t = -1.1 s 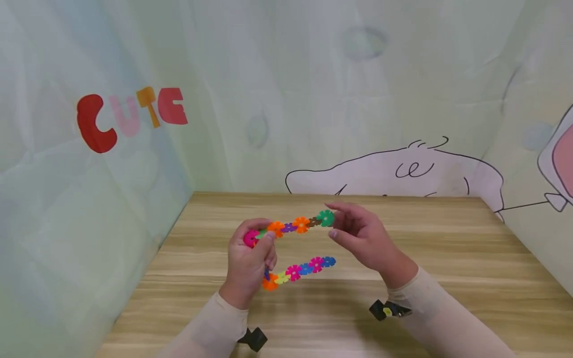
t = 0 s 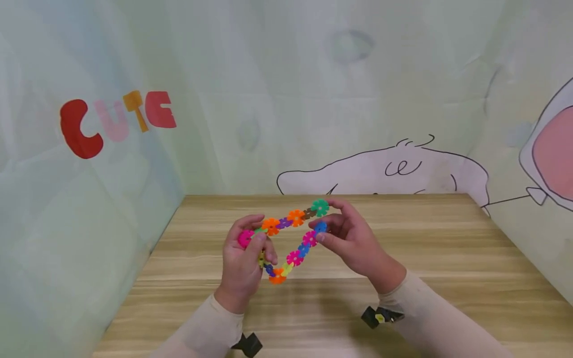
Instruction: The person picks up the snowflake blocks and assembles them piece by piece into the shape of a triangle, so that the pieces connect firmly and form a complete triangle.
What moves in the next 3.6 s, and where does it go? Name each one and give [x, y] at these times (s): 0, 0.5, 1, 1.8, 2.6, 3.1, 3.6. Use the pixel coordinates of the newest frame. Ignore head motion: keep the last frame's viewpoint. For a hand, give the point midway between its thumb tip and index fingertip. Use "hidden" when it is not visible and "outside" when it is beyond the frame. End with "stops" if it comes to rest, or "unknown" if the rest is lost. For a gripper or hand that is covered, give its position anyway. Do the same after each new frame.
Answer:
colorful snowflake block assembly: [284, 225] [288, 225] [292, 225] [297, 233] [290, 226] [296, 228] [299, 244]
left hand: [255, 224] [261, 228] [265, 231] [277, 242] [275, 237] [284, 243] [282, 258]
right hand: [308, 218] [308, 206] [309, 205] [308, 206] [312, 238] [315, 247] [313, 259]

